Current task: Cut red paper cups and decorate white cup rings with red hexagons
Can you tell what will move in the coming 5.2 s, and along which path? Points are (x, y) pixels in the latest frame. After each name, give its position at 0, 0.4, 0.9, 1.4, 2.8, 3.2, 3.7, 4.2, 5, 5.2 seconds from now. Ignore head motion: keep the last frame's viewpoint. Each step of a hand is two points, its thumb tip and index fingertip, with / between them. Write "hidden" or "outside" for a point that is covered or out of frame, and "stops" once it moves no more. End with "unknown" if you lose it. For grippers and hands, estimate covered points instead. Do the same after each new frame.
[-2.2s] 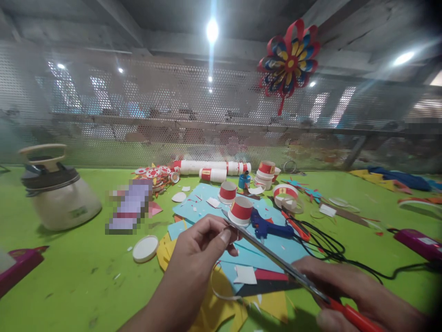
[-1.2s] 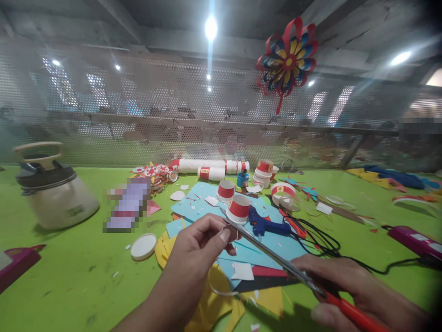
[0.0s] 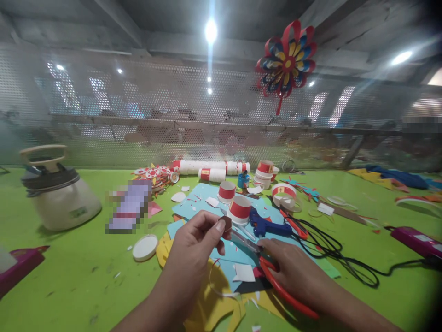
red-handled scissors: (264, 258) (260, 256) (259, 262) (265, 274) stops
small brown hexagon template: (226, 223) (226, 221) (227, 221) (241, 231) (243, 242) (231, 263) stops
red paper hexagon with white back: hidden hidden hidden hidden (232, 227) (224, 224) (225, 227) (241, 241) (243, 236) (242, 235)
left hand: (228, 222)/(227, 233) (230, 222)/(227, 232) (231, 224)/(227, 233) (246, 237)/(242, 244) (237, 230)/(232, 232) (228, 223)/(223, 228) (229, 225)/(225, 229) (236, 240)/(246, 239) (244, 239)/(242, 246) (243, 240)/(241, 246)
right hand: (262, 260)/(257, 255) (263, 265)/(256, 253) (269, 274)/(261, 265) (241, 234)/(246, 244) (241, 239)/(245, 248) (231, 256)/(235, 266) (241, 234)/(242, 245) (249, 239)/(251, 251) (250, 238)/(249, 241) (254, 224)/(250, 230)

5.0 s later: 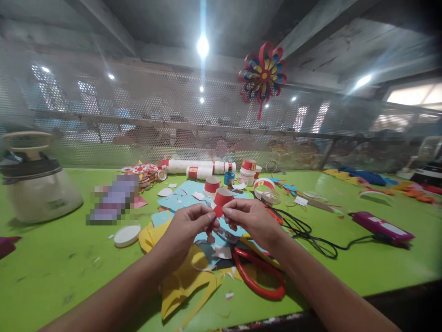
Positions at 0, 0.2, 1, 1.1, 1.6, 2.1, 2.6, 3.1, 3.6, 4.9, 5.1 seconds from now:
left hand: (219, 213)/(218, 221) (218, 213)/(217, 221) (217, 213)/(219, 219) (217, 213)/(219, 220) (216, 211)/(219, 219) (217, 212)/(219, 208) (219, 216)/(221, 207) (222, 218)/(222, 207) (221, 217)/(223, 208) (219, 214)/(222, 216) (219, 215)/(222, 215)
right hand: (224, 210)/(224, 216) (229, 201)/(227, 209) (223, 212)/(225, 219) (222, 215)/(225, 219) (221, 216)/(226, 219) (222, 218)/(226, 222) (223, 217)/(226, 220) (223, 217)/(227, 220) (226, 211)/(227, 217) (221, 213)/(224, 219) (222, 214)/(225, 219)

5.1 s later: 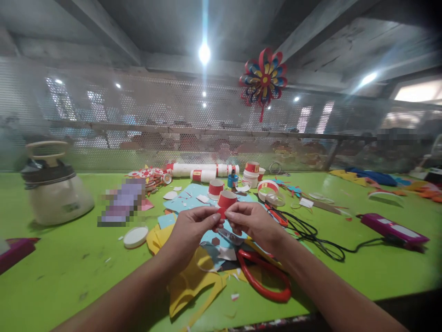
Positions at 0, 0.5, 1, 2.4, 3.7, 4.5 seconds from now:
red paper hexagon with white back: (222, 213) (222, 211) (222, 211) (222, 215) (220, 213) (213, 207)
left hand: (223, 216)/(226, 216) (225, 219)/(225, 214) (221, 212)/(221, 218) (221, 216)/(221, 223) (211, 203)/(223, 214) (219, 206)/(216, 209)
right hand: (225, 215)/(228, 221) (224, 212)/(226, 219) (224, 212)/(226, 219) (225, 215)/(227, 220) (222, 213)/(224, 218) (247, 241)/(244, 240)

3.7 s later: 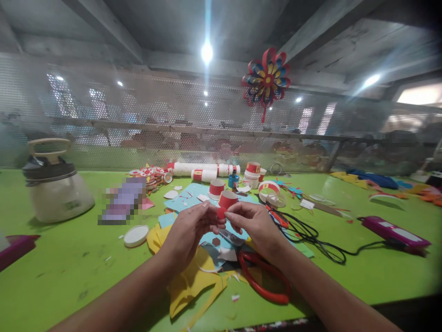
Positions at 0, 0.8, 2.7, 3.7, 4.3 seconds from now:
red-handled scissors: (244, 249) (244, 249) hidden (268, 246) (271, 247)
red paper hexagon with white back: (222, 213) (214, 207) stops
left hand: (213, 203)/(225, 215) (221, 206)/(218, 209) (218, 204)/(219, 215) stops
right hand: (224, 214)/(226, 219) (248, 242)/(245, 241) unknown

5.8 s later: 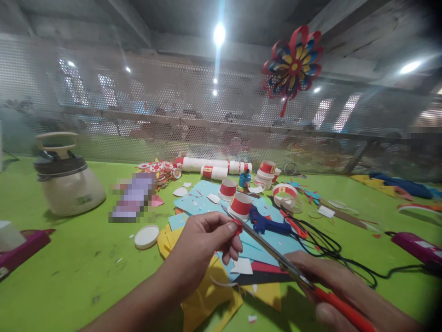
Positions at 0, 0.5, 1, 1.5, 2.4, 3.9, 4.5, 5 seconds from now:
red-handled scissors: (301, 279) (302, 278) (301, 278) (301, 277) (270, 261) (265, 266) stops
red paper hexagon with white back: (236, 225) (237, 227) (237, 226) (237, 226) (240, 222) (244, 229) (241, 226) (241, 226)
left hand: (242, 224)/(240, 238) (243, 224)/(239, 240) (243, 224)/(239, 240) (242, 222)/(239, 239) (243, 225)/(247, 227) (249, 235)/(247, 249) (241, 230)/(242, 243) (242, 227)/(241, 235)
right hand: (312, 308)/(285, 264) (309, 307)/(281, 264) (304, 305)/(276, 267) (303, 303)/(281, 284) (269, 271)/(265, 261) (249, 216)/(252, 232) (246, 230)/(248, 235) (245, 231)/(247, 237)

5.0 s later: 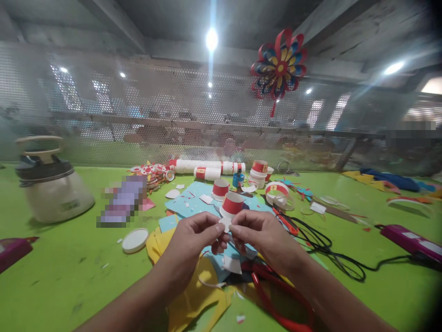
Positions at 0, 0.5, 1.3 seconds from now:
red paper hexagon with white back: (226, 224) (223, 221) (206, 207)
left hand: (227, 225)/(226, 233) (226, 222)/(227, 227) (211, 205)/(212, 212)
right hand: (229, 229)/(233, 235) (225, 225)/(231, 234) (278, 281)/(258, 266)

